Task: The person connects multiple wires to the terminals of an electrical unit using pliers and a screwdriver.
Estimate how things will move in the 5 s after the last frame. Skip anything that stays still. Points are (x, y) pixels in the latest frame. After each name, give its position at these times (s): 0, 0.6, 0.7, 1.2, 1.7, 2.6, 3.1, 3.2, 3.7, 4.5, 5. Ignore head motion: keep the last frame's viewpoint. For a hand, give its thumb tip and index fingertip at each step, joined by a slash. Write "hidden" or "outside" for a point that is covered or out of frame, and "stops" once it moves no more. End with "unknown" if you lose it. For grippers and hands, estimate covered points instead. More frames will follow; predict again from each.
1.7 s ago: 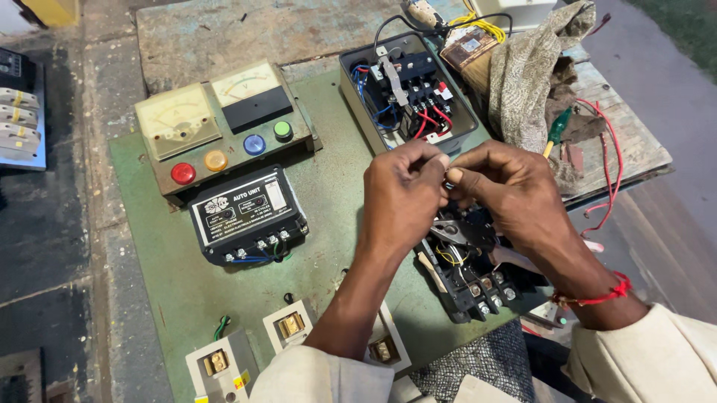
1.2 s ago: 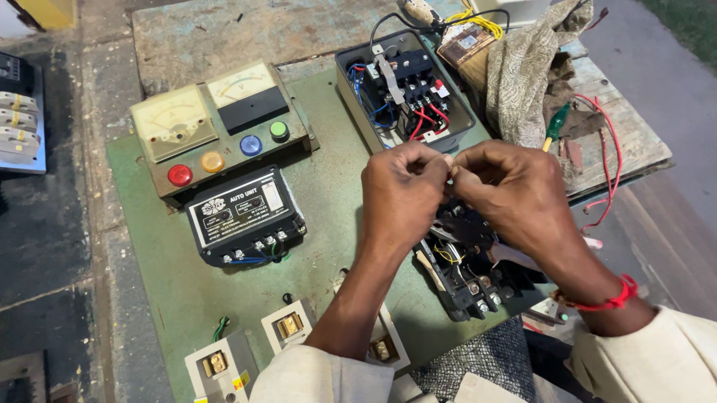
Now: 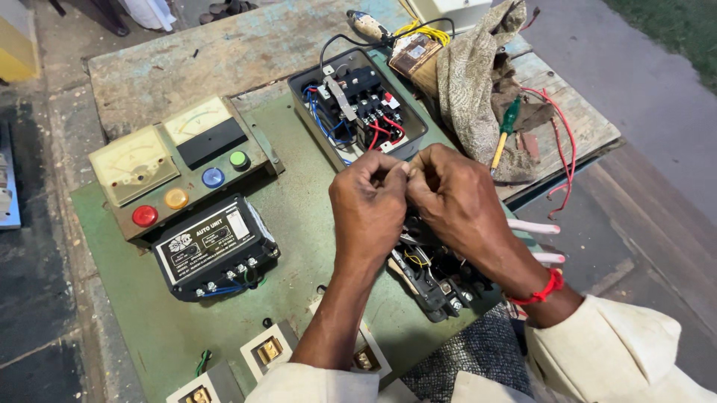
pink-handled pliers: (459, 237) (459, 237) (459, 237) (459, 237) (459, 237) (459, 237) (459, 237) (459, 237) (459, 237) (473, 233) (495, 194)
short red wire with stripped end: (408, 170) (404, 171) (402, 169) (402, 171) (405, 168) (408, 162) (404, 150) (402, 150) (405, 148) (408, 158) (409, 155)
left hand: (401, 165)/(408, 172) (395, 161)/(401, 166) (393, 160)/(398, 166) (396, 163)/(399, 171) (403, 157)/(399, 187) (397, 147)/(404, 178) (400, 143)/(406, 173) stops
right hand: (410, 173)/(421, 174) (411, 172)/(408, 183) (417, 171)/(407, 179) (412, 177)/(405, 173) (408, 177)/(411, 171) (414, 163)/(408, 165) (408, 155)/(416, 164) (407, 154)/(414, 164) (413, 148)/(412, 158) (471, 260)/(461, 212) (477, 235)/(454, 222)

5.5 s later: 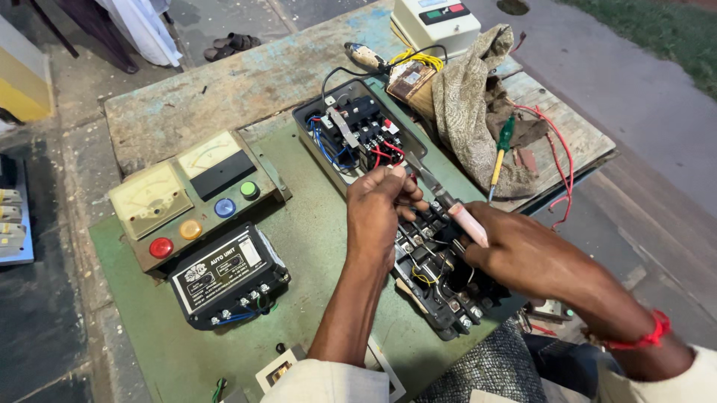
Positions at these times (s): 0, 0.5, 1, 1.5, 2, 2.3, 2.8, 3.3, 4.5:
pink-handled pliers: (454, 212) (447, 207) (455, 214) (451, 221) (450, 220) (446, 221) (468, 245) (445, 259) (445, 259)
short red wire with stripped end: (403, 167) (400, 165) (413, 179) (414, 183) (418, 184) (413, 183) (415, 205) (416, 200) (405, 191)
left hand: (399, 170)/(412, 186) (404, 169)/(415, 188) (406, 178)/(406, 166) (414, 181)/(411, 181) (414, 184)/(412, 175) (410, 181)/(408, 182) (408, 197)/(404, 178) (410, 207)/(416, 199) (400, 199)/(405, 190)
right hand: (463, 254)/(457, 215) (464, 250)/(457, 220) (465, 252)/(455, 248) (453, 267)/(456, 260) (438, 258)/(444, 245) (435, 256)/(434, 243) (482, 290)/(491, 260) (448, 226)/(446, 202) (441, 191)/(428, 175)

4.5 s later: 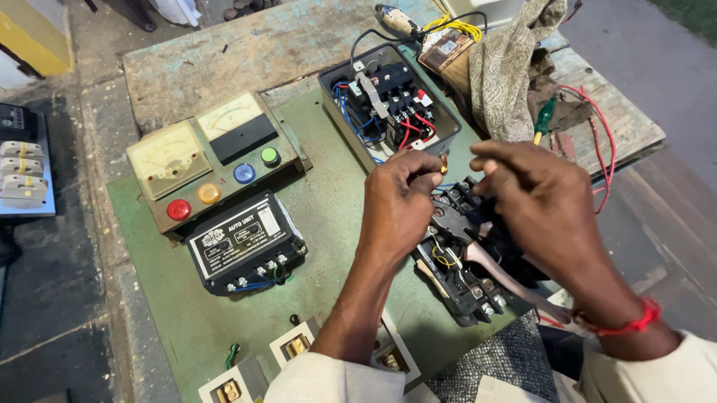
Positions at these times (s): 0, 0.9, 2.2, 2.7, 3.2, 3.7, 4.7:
pink-handled pliers: (476, 244) (476, 244) (476, 244) (476, 244) (476, 244) (476, 245) (507, 186)
short red wire with stripped end: (443, 169) (451, 179) (448, 190) (446, 185) (447, 186) (443, 181) (442, 172)
left hand: (436, 177)/(443, 168) (443, 185)/(448, 184) (439, 193)/(438, 196) (438, 189)/(439, 194) (438, 191)/(440, 190) (433, 188)/(444, 181) (434, 176)/(444, 177)
right hand: (485, 171)/(472, 153) (474, 164)/(462, 178) (464, 198)/(460, 183) (467, 176)/(463, 174) (456, 189)/(455, 200) (467, 274)/(485, 225) (532, 234)/(537, 166)

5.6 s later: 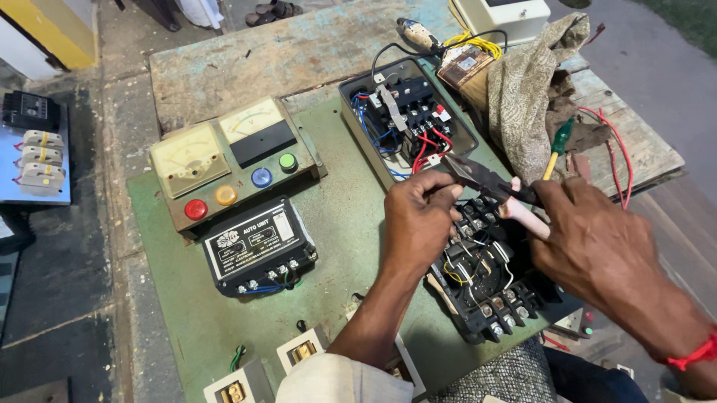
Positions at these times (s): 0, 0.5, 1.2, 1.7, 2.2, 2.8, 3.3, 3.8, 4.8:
pink-handled pliers: (512, 198) (514, 193) (565, 191) (559, 205) (555, 216) (586, 225) (555, 226) (573, 266) (544, 260)
short red wire with stripped end: (460, 186) (459, 190) (466, 185) (467, 201) (468, 208) (464, 204) (466, 208) (469, 210) (462, 208)
left hand: (456, 190)/(462, 187) (457, 192)/(461, 194) (466, 191)/(471, 187) (460, 201)/(464, 208) (461, 213)/(462, 216) (457, 211)/(466, 211) (459, 216)/(466, 215) (459, 219)/(466, 214) (453, 211)/(460, 207)
right hand: (538, 233)/(541, 187) (560, 218)/(554, 159) (558, 235)/(554, 203) (612, 233)/(584, 166) (601, 237)/(576, 192) (606, 273)/(593, 219) (600, 257)/(579, 190) (607, 328)/(550, 294) (591, 318)/(553, 287)

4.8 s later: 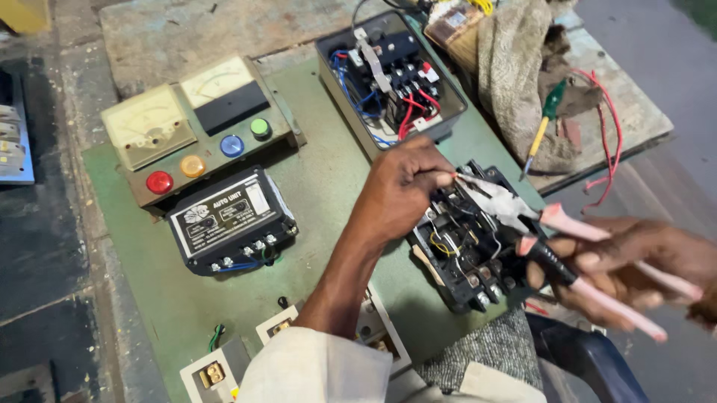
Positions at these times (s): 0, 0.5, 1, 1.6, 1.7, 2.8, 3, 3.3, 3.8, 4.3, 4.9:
pink-handled pliers: (539, 229) (560, 209) (543, 235) (558, 217) (551, 214) (547, 215) (543, 219) (543, 247) (548, 222) (545, 219) (581, 206)
right hand: (584, 287)/(546, 257) (589, 252)/(579, 177) (577, 288)/(556, 235) (590, 266)/(586, 189) (582, 261)/(585, 182) (580, 261)/(585, 183) (578, 262)/(585, 207) (584, 302)/(535, 278) (577, 269)/(577, 187) (579, 260)/(586, 194) (594, 270)/(557, 219)

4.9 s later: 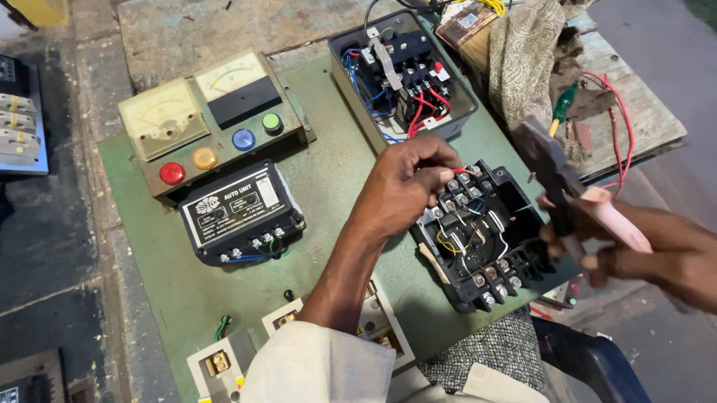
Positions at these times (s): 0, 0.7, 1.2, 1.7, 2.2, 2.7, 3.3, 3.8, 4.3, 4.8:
pink-handled pliers: (583, 203) (516, 177) (517, 179) (516, 176) (538, 162) (552, 222) (491, 244) stops
short red wire with stripped end: (460, 171) (450, 157) (450, 155) (451, 156) (456, 161) (456, 158) (463, 165) stops
left hand: (448, 175)/(459, 172) (439, 158)/(446, 159) (440, 156)/(442, 162) (441, 154)/(445, 158) (448, 159)/(449, 162) (453, 161)/(462, 157) (457, 168)/(463, 164) (462, 172)/(465, 166) (465, 168)/(468, 166) (461, 170)/(461, 166)
right hand: (596, 267)/(559, 216) (548, 229)/(504, 187) (556, 227)/(523, 201) (539, 220)/(509, 186) (531, 193)/(528, 183) (566, 262)/(552, 215) (496, 208)/(506, 171) (481, 165)/(476, 181) (482, 175)/(489, 161) (495, 150)/(490, 178)

